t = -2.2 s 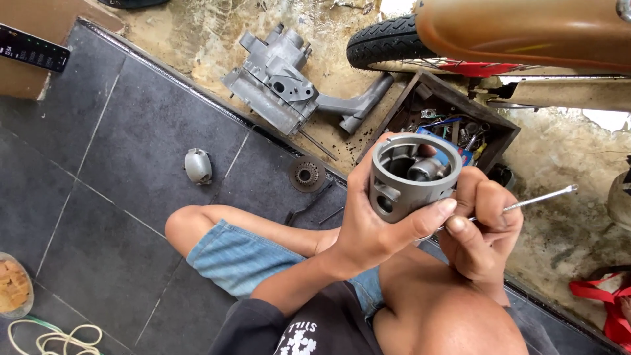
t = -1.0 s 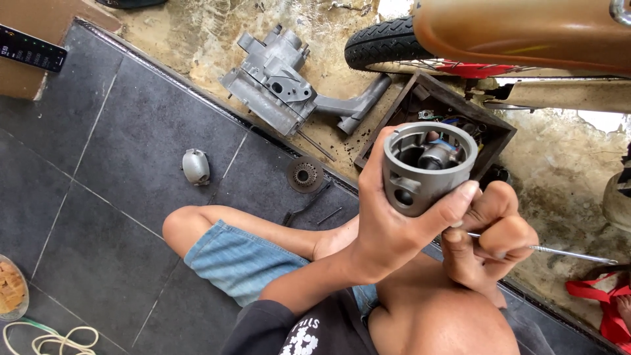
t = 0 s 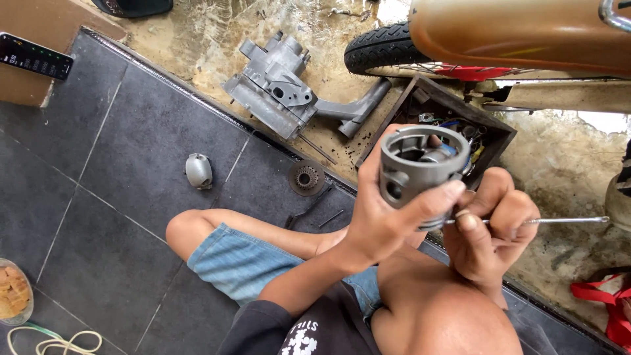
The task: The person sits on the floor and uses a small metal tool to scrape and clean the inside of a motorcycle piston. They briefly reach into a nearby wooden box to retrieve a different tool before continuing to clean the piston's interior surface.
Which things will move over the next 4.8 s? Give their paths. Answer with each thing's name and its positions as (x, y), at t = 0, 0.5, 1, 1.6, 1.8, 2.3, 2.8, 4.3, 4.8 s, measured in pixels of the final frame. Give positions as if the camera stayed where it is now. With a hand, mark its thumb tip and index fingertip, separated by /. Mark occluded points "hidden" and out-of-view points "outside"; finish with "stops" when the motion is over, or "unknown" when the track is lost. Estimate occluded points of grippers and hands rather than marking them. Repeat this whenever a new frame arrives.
gray metal piston: (424, 175) (414, 185) (432, 171) (392, 187) (394, 186) (414, 173) (434, 179) (436, 167) (410, 184)
thin metal scraping rod: (525, 221) (513, 210) (523, 228) (494, 196) (497, 200) (510, 219) (527, 210) (525, 200) (507, 205)
left hand: (457, 191)/(434, 146) (438, 200)/(433, 156) (470, 196)/(436, 144) (424, 205)/(404, 136) (422, 203)/(405, 162) (453, 194)/(426, 151) (477, 207)/(453, 157) (437, 184)/(426, 131) (441, 205)/(434, 169)
right hand: (461, 219)/(492, 240) (459, 217)/(492, 230) (458, 223)/(492, 241) (443, 210)/(478, 221) (444, 211)/(478, 222) (449, 225)/(483, 240) (475, 218)/(505, 232) (467, 202)/(498, 222) (453, 218)/(487, 229)

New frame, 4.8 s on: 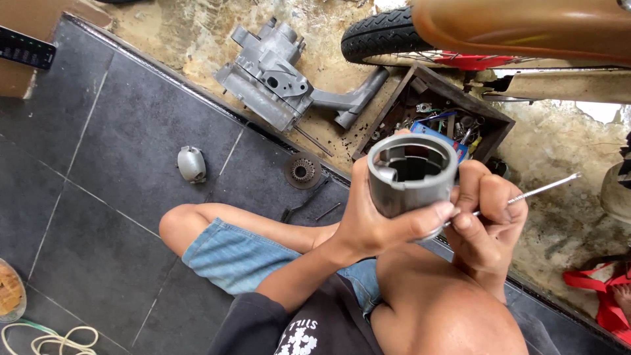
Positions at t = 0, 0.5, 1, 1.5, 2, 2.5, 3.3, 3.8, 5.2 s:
gray metal piston: (412, 181) (432, 176) (428, 177) (435, 169) (419, 176) (409, 176) (414, 176) (425, 171) (435, 169)
thin metal scraping rod: (512, 201) (535, 234) (521, 204) (530, 235) (509, 193) (517, 197) (516, 198) (526, 225) (536, 221)
left hand: (445, 204)/(438, 165) (468, 202)/(454, 161) (468, 201)/(451, 160) (477, 192)/(448, 155) (441, 189)/(423, 137) (440, 185)/(422, 130) (447, 187)/(423, 131) (464, 183)/(428, 126) (459, 184)/(428, 125)
right hand: (456, 215)/(491, 226) (460, 233)/(498, 247) (467, 219)/(499, 228) (456, 227)/(493, 245) (459, 207)/(531, 173) (463, 201)/(609, 168) (485, 204)/(525, 204) (487, 223)/(546, 216) (503, 216)/(529, 226)

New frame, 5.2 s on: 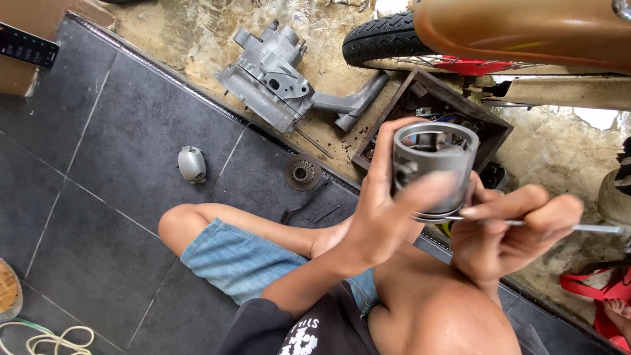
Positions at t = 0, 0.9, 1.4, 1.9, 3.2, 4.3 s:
gray metal piston: (434, 171) (422, 185) (432, 175) (426, 179) (414, 181) (428, 169)
thin metal scraping rod: (532, 224) (529, 214) (531, 234) (530, 227) (520, 203) (528, 233)
left hand: (457, 186)/(427, 127) (453, 206)/(440, 156) (474, 201)/(441, 150) (463, 209)/(427, 153) (449, 202)/(448, 171) (471, 183)/(443, 148)
right hand: (500, 218)/(526, 229) (502, 220)/(525, 223) (495, 231)/(522, 240) (495, 227)/(520, 233) (491, 207)/(513, 212) (480, 225)/(509, 236)

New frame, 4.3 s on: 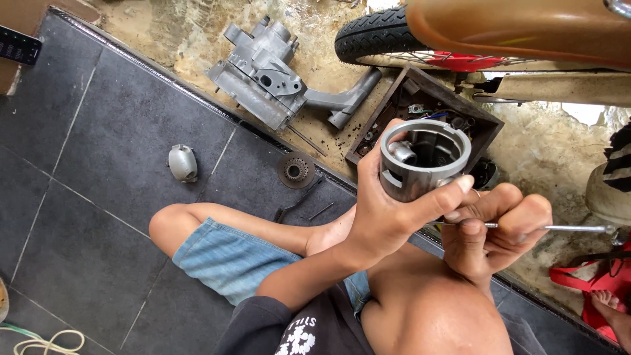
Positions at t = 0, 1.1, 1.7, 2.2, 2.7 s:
thin metal scraping rod: (523, 227) (531, 192) (525, 208) (532, 228) (534, 234)
left hand: (467, 178)/(439, 143) (432, 189)/(405, 152) (461, 208)/(450, 140) (464, 189)/(428, 135) (469, 173)/(432, 134)
right hand: (475, 220)/(503, 230) (505, 194)/(520, 201) (490, 213)/(510, 219) (477, 222)/(505, 234) (469, 224)/(503, 237)

